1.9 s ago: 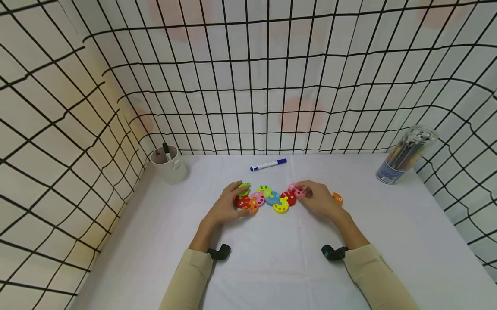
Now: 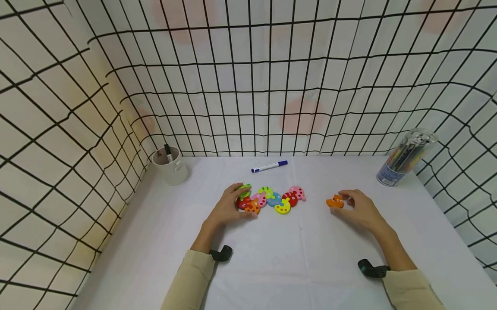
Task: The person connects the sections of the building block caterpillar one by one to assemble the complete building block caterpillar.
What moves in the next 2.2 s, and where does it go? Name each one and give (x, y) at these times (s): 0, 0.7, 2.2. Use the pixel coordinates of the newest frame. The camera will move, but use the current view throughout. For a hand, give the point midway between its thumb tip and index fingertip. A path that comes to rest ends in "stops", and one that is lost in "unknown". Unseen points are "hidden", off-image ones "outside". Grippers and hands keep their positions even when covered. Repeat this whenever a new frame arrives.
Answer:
orange caterpillar tail block: (335, 202) (332, 200) (309, 200)
right hand: (338, 201) (332, 199) (311, 201)

